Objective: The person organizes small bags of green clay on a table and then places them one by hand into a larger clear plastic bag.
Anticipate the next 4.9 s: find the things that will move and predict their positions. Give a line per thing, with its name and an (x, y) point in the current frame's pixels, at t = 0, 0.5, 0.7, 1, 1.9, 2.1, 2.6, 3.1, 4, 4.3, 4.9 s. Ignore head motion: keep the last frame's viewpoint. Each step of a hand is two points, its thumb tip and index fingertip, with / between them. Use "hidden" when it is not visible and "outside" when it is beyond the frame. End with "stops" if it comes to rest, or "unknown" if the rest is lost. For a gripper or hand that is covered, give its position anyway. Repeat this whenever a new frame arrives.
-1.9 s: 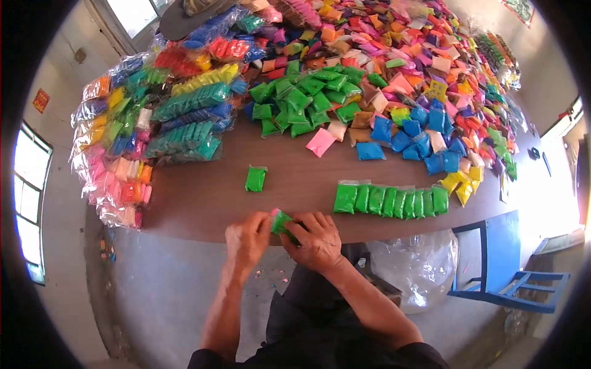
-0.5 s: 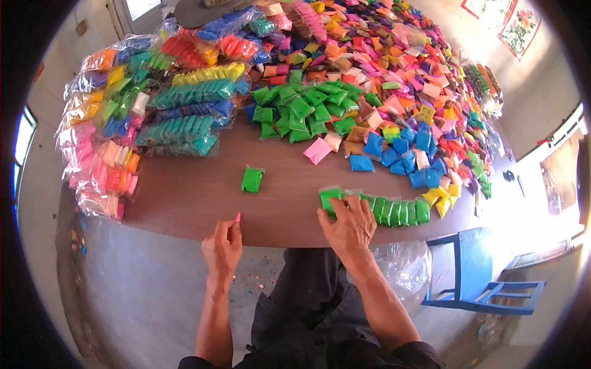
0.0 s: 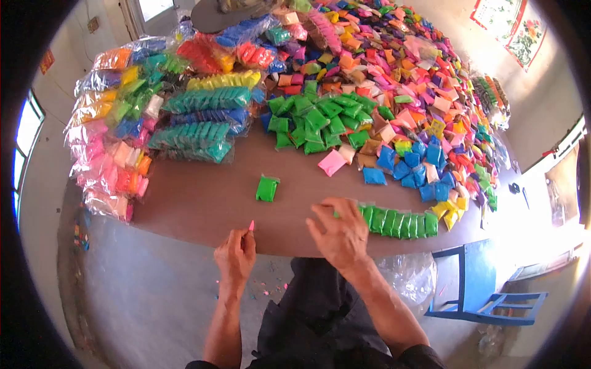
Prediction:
small green clay bag: (268, 189) (268, 186) (270, 208) (274, 219) (292, 225) stops
pink plastic clay tool: (251, 228) (248, 228) (246, 226) (245, 226) (248, 227) (250, 226) (273, 225) (268, 223) (287, 220) (284, 210) (278, 216)
left hand: (248, 233)/(245, 235) (244, 230)/(240, 234) (241, 230)/(239, 234) (241, 231)/(238, 233) (243, 230)/(240, 233) (248, 231)/(245, 233) (269, 230)/(265, 230) (264, 227)/(261, 227) (283, 222)/(280, 222) (283, 215)/(280, 214) (275, 219)/(271, 221)
right hand: (310, 223)/(315, 210) (268, 197)/(270, 179) (272, 209)/(276, 202) (275, 220)/(282, 211) (288, 249)/(289, 225) (288, 249)/(289, 226) (288, 249)/(290, 224) (286, 251)/(293, 226) (294, 246)/(295, 224) stops

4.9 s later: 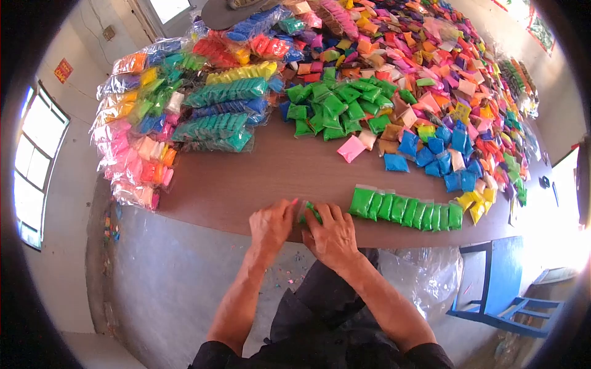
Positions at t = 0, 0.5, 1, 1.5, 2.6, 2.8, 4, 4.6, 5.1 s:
pink plastic clay tool: (295, 203) (291, 215) (305, 221) (302, 202) (297, 211) (308, 218) (300, 226) (283, 219) (295, 225)
left hand: (291, 206)/(287, 208) (289, 220)/(286, 221) (297, 223)/(294, 223) (298, 204)/(294, 207) (293, 216)/(290, 216) (301, 220)/(297, 220) (295, 229)/(292, 228) (283, 228)/(279, 228) (293, 233)/(291, 233)

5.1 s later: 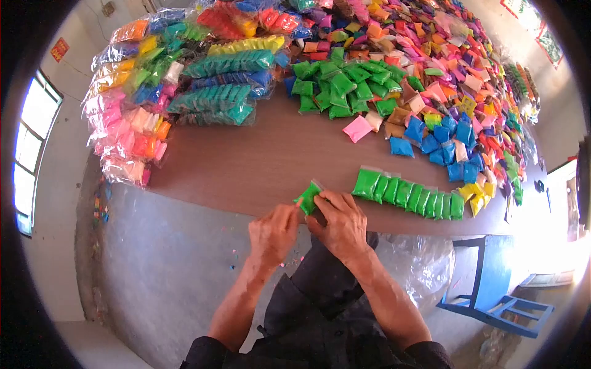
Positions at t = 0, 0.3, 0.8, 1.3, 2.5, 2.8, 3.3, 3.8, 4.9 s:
small green clay bag: (309, 197) (310, 197) (310, 196) (352, 181) (357, 181) stops
pink plastic clay tool: (298, 204) (294, 199) (270, 190) (267, 186) (239, 166) (239, 147) (229, 144) (290, 150) (278, 162)
long clear plastic bag: hidden hidden hidden hidden hidden hidden hidden (476, 280) (428, 280)
left hand: (295, 212)/(294, 212) (293, 210)/(291, 210) (268, 198)/(265, 199) (265, 190)/(262, 194) (263, 179)/(259, 179) (263, 158)/(263, 152) (264, 155)/(257, 144) (383, 204)/(381, 184) (399, 269)/(392, 254)
right hand: (314, 221)/(319, 200) (313, 222)/(318, 200) (316, 214)/(319, 198) (365, 200)/(362, 176) (413, 278)/(416, 270) (421, 263)/(425, 256) (427, 227)/(430, 222) (480, 287)/(477, 286) (464, 276)/(460, 274)

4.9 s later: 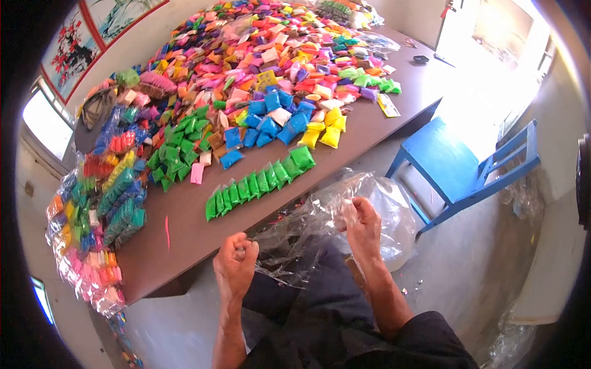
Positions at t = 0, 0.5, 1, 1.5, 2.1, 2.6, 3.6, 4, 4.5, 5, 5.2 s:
long clear plastic bag: (300, 235) (266, 252) (253, 263) (248, 262) (248, 258) (230, 271) (220, 264) (227, 271) (220, 271) stops
left hand: (256, 245)/(247, 238) (231, 232)/(234, 232) (207, 247)/(203, 245) (249, 263)/(253, 269) (221, 269)/(220, 266) (223, 250)/(218, 253) (220, 245)/(224, 243) (210, 244)/(219, 249) (191, 245)/(205, 241) (199, 257)/(202, 251) (221, 263)/(228, 253)
right hand: (344, 203)/(342, 205) (285, 215)/(290, 218) (264, 229)/(275, 231) (249, 234)/(264, 235) (253, 236)/(265, 233) (239, 257)/(250, 253) (230, 232)/(226, 225) (232, 233)/(231, 229) (221, 227)/(218, 222) (225, 217)/(221, 211) (216, 232)/(212, 223)

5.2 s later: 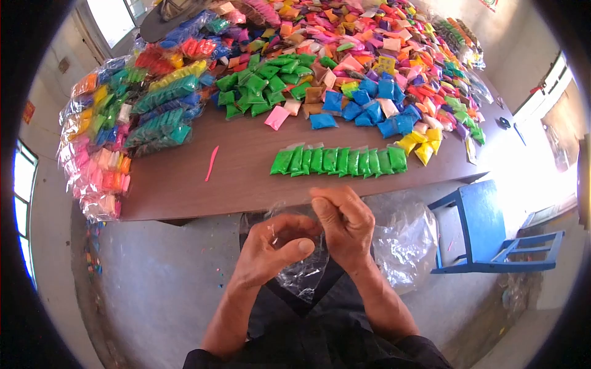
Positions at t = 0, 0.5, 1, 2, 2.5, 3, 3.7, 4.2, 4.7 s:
long clear plastic bag: (297, 254) (296, 253) (296, 247) (299, 252) (310, 241) (329, 222) (255, 184) (251, 179) (258, 198)
left hand: (308, 242)/(310, 229) (299, 227)/(300, 231) (271, 230)/(281, 225) (294, 237)/(291, 239) (300, 258)/(303, 258) (298, 277)/(298, 269) (258, 251)/(248, 247) (263, 252)/(251, 253) (294, 281)/(290, 272)
right hand: (314, 202)/(314, 189) (304, 207)/(307, 193) (317, 197)/(319, 186) (309, 204)/(311, 193) (344, 172)/(343, 165) (380, 146)/(374, 142) (297, 239)/(308, 195) (289, 242)/(283, 233) (296, 238)/(286, 232)

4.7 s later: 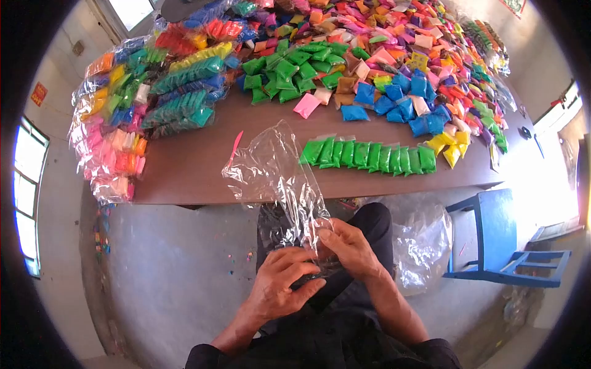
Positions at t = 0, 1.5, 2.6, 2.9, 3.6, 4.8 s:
long clear plastic bag: (286, 189) (285, 244) (303, 237) (309, 231) (317, 233) (313, 243)
left hand: (318, 279)/(316, 269) (334, 275)/(344, 254) (314, 270)/(324, 252) (328, 257)/(329, 222) (334, 237)/(331, 203) (334, 224)/(339, 189)
right hand: (323, 234)/(312, 227) (346, 220)/(290, 222) (330, 192)/(292, 201) (350, 193)/(298, 184) (360, 196)/(305, 177) (354, 187)/(328, 163)

